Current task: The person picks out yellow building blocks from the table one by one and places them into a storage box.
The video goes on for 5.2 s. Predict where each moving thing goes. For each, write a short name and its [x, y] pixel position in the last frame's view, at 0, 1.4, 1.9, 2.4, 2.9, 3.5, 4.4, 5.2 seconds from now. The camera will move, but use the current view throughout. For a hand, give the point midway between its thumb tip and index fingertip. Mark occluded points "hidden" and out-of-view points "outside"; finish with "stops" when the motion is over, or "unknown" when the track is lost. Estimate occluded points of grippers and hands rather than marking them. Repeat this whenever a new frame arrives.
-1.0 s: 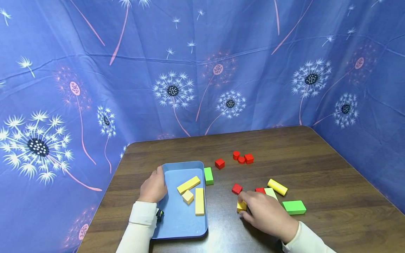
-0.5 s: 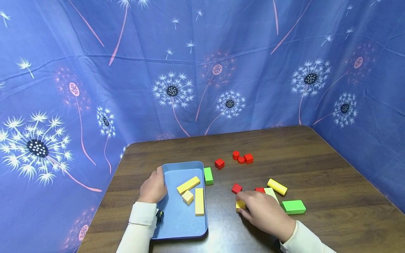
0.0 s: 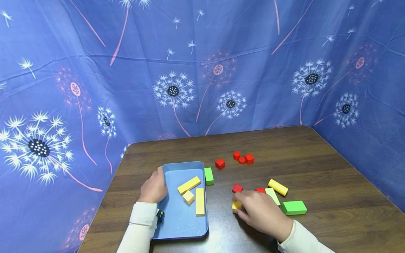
small yellow cube: [237, 207] [220, 206] [217, 207] [214, 208] [210, 209] [209, 208] [201, 211] [200, 214]
right hand: [241, 212] [222, 211] [218, 211] [215, 212] [213, 213] [209, 212] [203, 217] [200, 218]

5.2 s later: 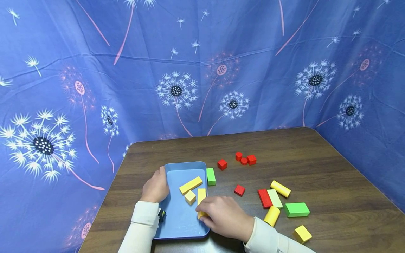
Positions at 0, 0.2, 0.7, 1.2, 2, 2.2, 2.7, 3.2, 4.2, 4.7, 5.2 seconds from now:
right hand: [202, 218] [202, 219] [202, 220] [200, 222] [199, 228] [198, 228] [199, 223] [199, 224] [224, 207] [246, 189] [266, 179]

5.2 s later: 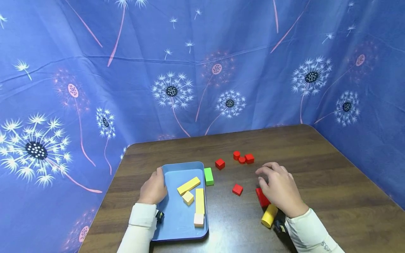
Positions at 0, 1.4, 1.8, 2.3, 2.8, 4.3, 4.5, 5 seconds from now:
thin yellow cylinder: hidden [273, 184] [273, 184] [275, 180] [275, 177] [275, 177] [274, 177] [271, 173]
right hand: [263, 178] [276, 183] [276, 184] [278, 179] [279, 175] [277, 178] [275, 178] [271, 173]

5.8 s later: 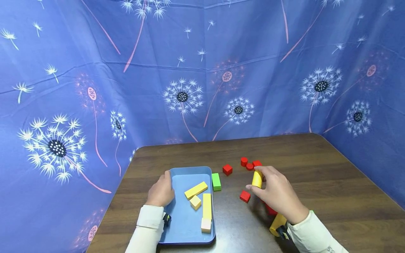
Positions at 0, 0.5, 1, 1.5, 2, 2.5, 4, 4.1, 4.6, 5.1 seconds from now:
thin yellow cylinder: [257, 180] [244, 178] [235, 181] [219, 193] [211, 198] [205, 201] [202, 200] stops
right hand: [255, 180] [241, 180] [233, 183] [218, 195] [212, 201] [207, 203] [206, 205] [207, 204] stops

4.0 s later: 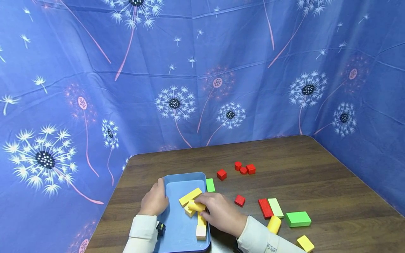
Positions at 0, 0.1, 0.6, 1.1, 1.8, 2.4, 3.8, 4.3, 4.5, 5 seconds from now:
thin yellow cylinder: [197, 206] [197, 206] [196, 204] [195, 205] [191, 205] [188, 207] stops
right hand: [200, 210] [201, 210] [202, 207] [201, 207] [202, 206] [201, 213] [219, 207] [245, 198] [257, 196] [278, 200]

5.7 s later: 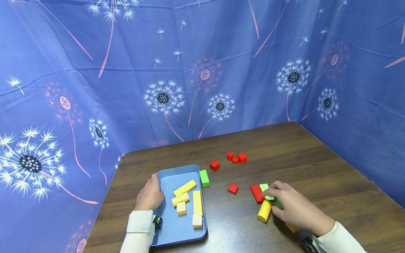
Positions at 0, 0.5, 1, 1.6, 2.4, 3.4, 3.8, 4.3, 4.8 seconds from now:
thick yellow cylinder: [265, 211] [264, 211] [263, 214] [260, 216] [232, 208] [201, 209] [191, 214] [188, 216] [188, 219]
right hand: [271, 205] [269, 211] [270, 216] [267, 220] [239, 212] [207, 212] [198, 217] [194, 218] [193, 222]

